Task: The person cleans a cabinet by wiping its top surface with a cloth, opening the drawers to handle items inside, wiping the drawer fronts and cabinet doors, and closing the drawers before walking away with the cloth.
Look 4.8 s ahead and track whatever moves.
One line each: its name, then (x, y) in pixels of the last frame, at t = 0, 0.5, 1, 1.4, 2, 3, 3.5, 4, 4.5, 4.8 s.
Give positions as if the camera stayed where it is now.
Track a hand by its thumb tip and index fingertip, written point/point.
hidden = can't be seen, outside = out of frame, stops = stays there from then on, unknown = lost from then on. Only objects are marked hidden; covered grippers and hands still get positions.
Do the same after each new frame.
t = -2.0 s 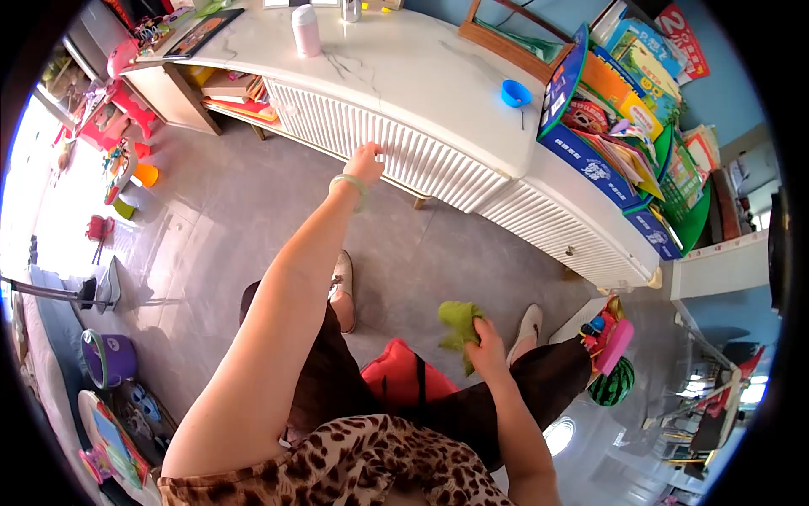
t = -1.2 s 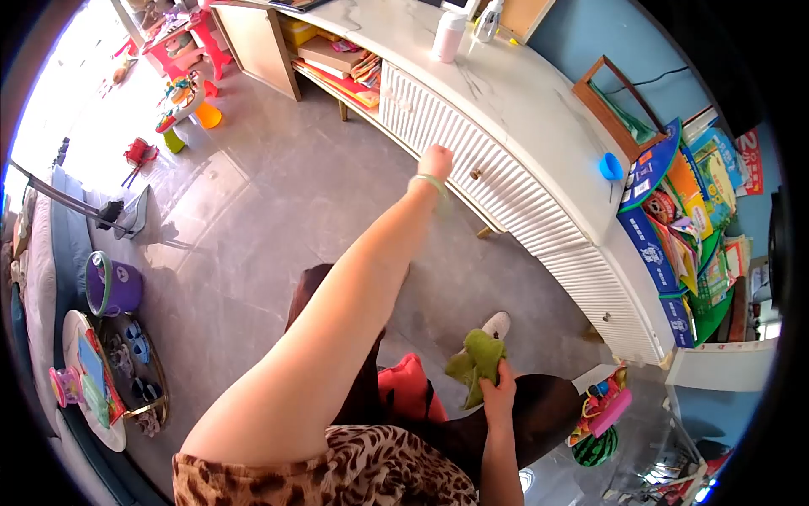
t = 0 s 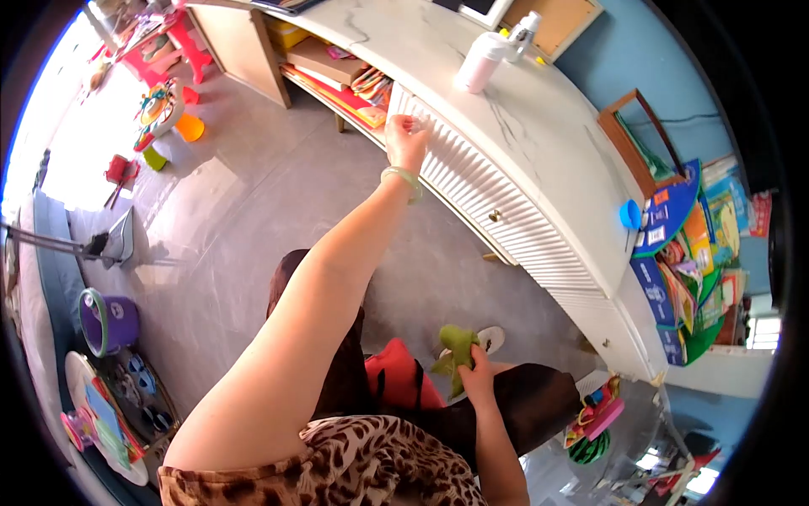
green cloth: (455, 352) (461, 365) (460, 380) (460, 379) (336, 169) (536, 341) (448, 267) (353, 186) (534, 345) (547, 357)
drawer with white ribbed front: (499, 206) (506, 220) (474, 242) (444, 275) stops
left hand: (419, 131)/(409, 120) (501, 215)/(500, 214) (472, 248)/(471, 252) (442, 291)/(439, 289) (344, 180)/(347, 172) (326, 169)/(344, 164) (311, 166)/(338, 161) (301, 164)/(329, 163) (310, 158)/(333, 154) (314, 162)/(338, 157)
right hand: (461, 365)/(468, 344) (465, 381)/(476, 363) (463, 396)/(476, 377) (466, 396)/(477, 369) (334, 198)/(338, 191) (530, 374)/(536, 363) (428, 293)/(432, 276) (345, 222)/(347, 210) (517, 376)/(525, 361) (526, 381)/(540, 365)

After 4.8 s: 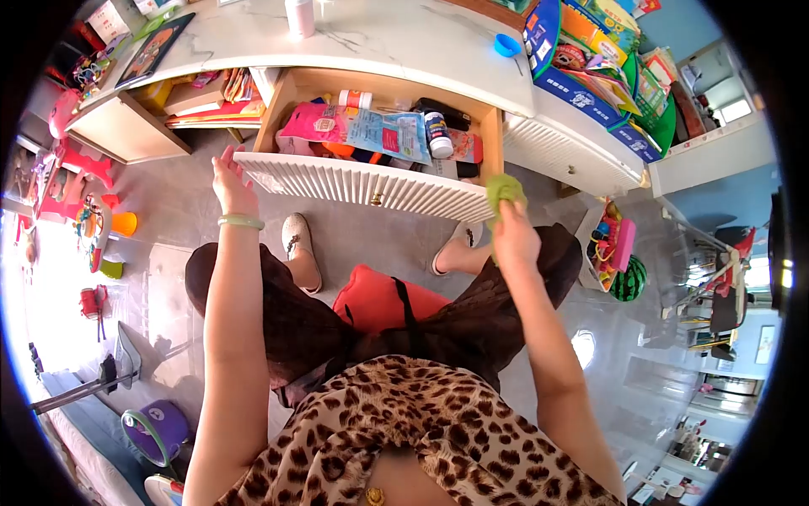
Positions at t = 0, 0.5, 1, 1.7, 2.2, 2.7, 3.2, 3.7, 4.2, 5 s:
green cloth: (504, 192) (287, 153) (518, 200) (499, 205) (376, 170) (228, 96) (244, 131) (206, 108) (209, 98) (205, 106)
pink and blue plastic packet: (355, 130) (355, 130) (355, 130) (355, 130) (355, 130) (355, 130) (351, 126) (359, 106) (527, 99) (526, 91)
left hand: (216, 158)/(233, 145) (217, 158)/(234, 146) (218, 157)/(236, 146) (203, 150)/(223, 136) (182, 138)/(200, 120) (210, 110)/(230, 95) (210, 116)/(229, 103) (174, 97)/(182, 82) (180, 89)/(192, 73) (183, 95)/(192, 86)
right hand: (501, 224)/(504, 203) (272, 181)/(269, 172) (515, 228)/(517, 211) (509, 215)/(517, 198) (383, 203)/(388, 183) (222, 130)/(234, 107) (337, 140)/(335, 121) (392, 105)/(389, 101) (558, 133)/(554, 119) (572, 125)/(566, 109)

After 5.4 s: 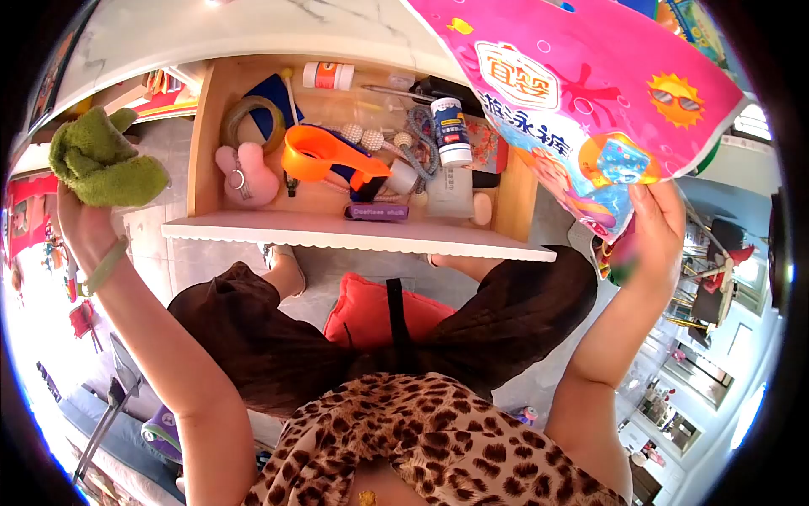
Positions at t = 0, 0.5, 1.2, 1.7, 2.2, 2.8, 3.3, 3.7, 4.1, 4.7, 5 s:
green cloth: (104, 161) (97, 168) (94, 167) (97, 162) (92, 162) (92, 190) stops
pink and blue plastic packet: (575, 101) (520, 92) (292, 161) (314, 137) stops
white pill bottle with orange label: (329, 76) (329, 76) (329, 76) (317, 79) (360, 128) (439, 166) (428, 147) (439, 162) (424, 210) (414, 293) (409, 318)
left hand: (71, 164)/(82, 137) (57, 176)/(61, 153) (59, 175)/(67, 147) (56, 177)/(61, 149) (52, 182)/(57, 150) (58, 214)/(61, 182) stops
right hand: (637, 187)/(627, 157) (600, 163)/(584, 135) (325, 206)/(319, 178) (331, 91)/(331, 66) (373, 130)/(374, 107) (450, 164)/(408, 206) (478, 151)/(429, 161) (467, 197)/(483, 141) (458, 234)/(476, 200) (469, 270)/(479, 304) (461, 292)/(474, 332)

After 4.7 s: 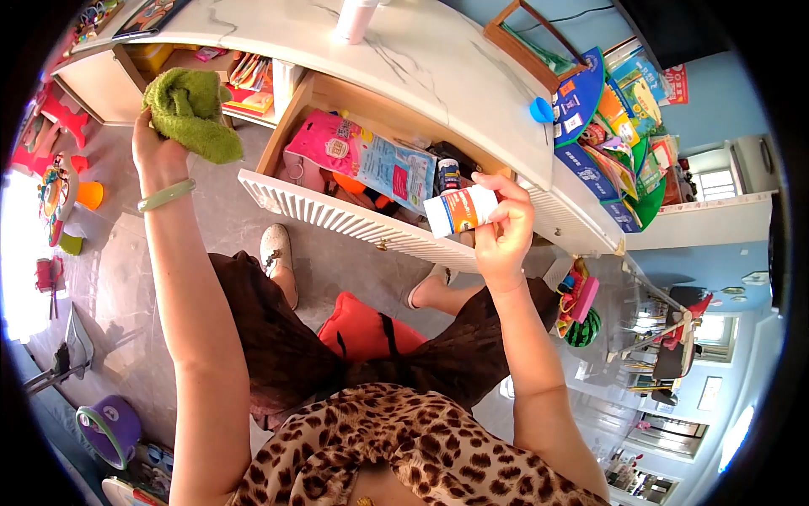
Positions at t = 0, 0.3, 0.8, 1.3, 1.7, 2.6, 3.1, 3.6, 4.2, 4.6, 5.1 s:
green cloth: (191, 113) (193, 113) (191, 114) (189, 115) (200, 114) (216, 106) (203, 115) stops
white pill bottle with orange label: (460, 210) (459, 219) (458, 221) (497, 232) (453, 238) stops
white pill bottle with dark blue label: (447, 175) (447, 175) (447, 175) (447, 175) (447, 175) (485, 211) (493, 217) (491, 219) (489, 218) (485, 223) (490, 216)
left hand: (152, 105)/(168, 87) (152, 106)/(168, 88) (153, 105)/(168, 87) (153, 107)/(169, 90) (168, 98)/(183, 84) (184, 86)/(200, 73) (170, 102)/(186, 88) stops
right hand: (484, 211)/(495, 212) (481, 219)/(496, 220) (481, 223)/(494, 227) (508, 244)/(517, 230) (489, 224)/(491, 217) (515, 213)/(518, 192) (526, 217)/(528, 196) (524, 214)/(524, 196) (520, 219)/(522, 193) (516, 210)/(513, 203) (521, 209)/(508, 219)

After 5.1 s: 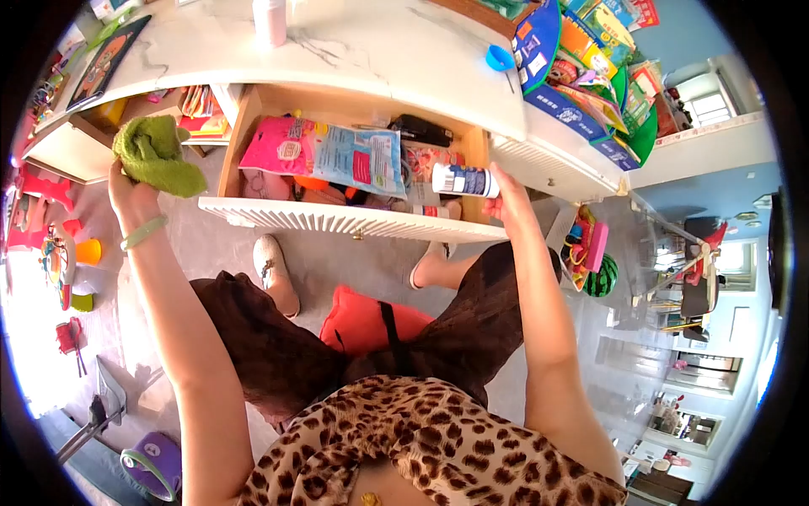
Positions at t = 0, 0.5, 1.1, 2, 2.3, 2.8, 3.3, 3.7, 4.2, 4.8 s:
green cloth: (155, 156) (156, 162) (153, 144) (152, 153) (161, 144) (161, 145) (155, 146) (153, 146) (170, 136) (173, 133)
pink and blue plastic packet: (325, 153) (325, 153) (325, 153) (325, 153) (325, 153) (319, 142) (314, 124) (318, 138) (340, 114) (322, 123)
white pill bottle with dark blue label: (464, 181) (519, 62) (517, 28) stops
small red patterned packet: (429, 161) (429, 161) (429, 161) (427, 161) (439, 148) (443, 135) stops
left hand: (121, 153)/(133, 136) (120, 157)/(132, 139) (120, 136)/(130, 117) (119, 149)/(129, 133) (129, 139)/(139, 123) (129, 137)/(140, 121) (122, 141)/(132, 125) (121, 142)/(131, 125) (139, 124)/(151, 111) (142, 120)/(154, 106)
right hand: (492, 166)/(483, 179) (535, 60)/(536, 43) (534, 18)/(530, 7) (456, 174)/(440, 154) (468, 165)/(454, 147) (358, 172)/(344, 149) (351, 151)/(335, 129) (387, 154)/(381, 141) (387, 146)/(380, 130) (377, 184)/(361, 165)

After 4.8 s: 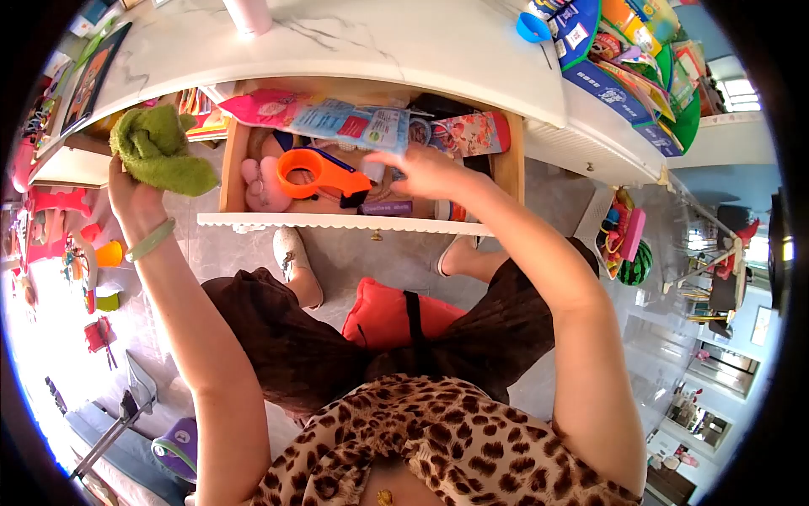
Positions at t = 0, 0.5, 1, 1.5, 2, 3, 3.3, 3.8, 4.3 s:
green cloth: (159, 151) (153, 151) (154, 155) (150, 154) (158, 152) (157, 156) (158, 154) (160, 156) (149, 165)
small red patterned packet: (470, 134) (470, 134) (470, 134) (470, 134) (455, 134) (419, 129) (412, 126) stops
small white tape roll: (373, 170) (399, 163) (424, 136) (385, 186) stops
small flat black box: (478, 164) (478, 164) (478, 164) (478, 164) (478, 164) (466, 154) (476, 162) (488, 148) (472, 151)
left hand: (123, 147)/(134, 127) (116, 152)/(126, 132) (115, 158)/(124, 137) (113, 158)/(124, 137) (120, 151)/(131, 132) (120, 154)/(131, 134) (117, 154)/(129, 134) (121, 154)/(133, 135) (114, 166)/(125, 149)
right hand: (394, 180)/(375, 159) (410, 166)/(396, 152) (439, 134)/(420, 141) (469, 152)/(462, 137) (498, 137)/(482, 123) (469, 171)/(471, 136) (474, 156)/(472, 139) (491, 143)/(487, 134) (490, 160)/(485, 142)

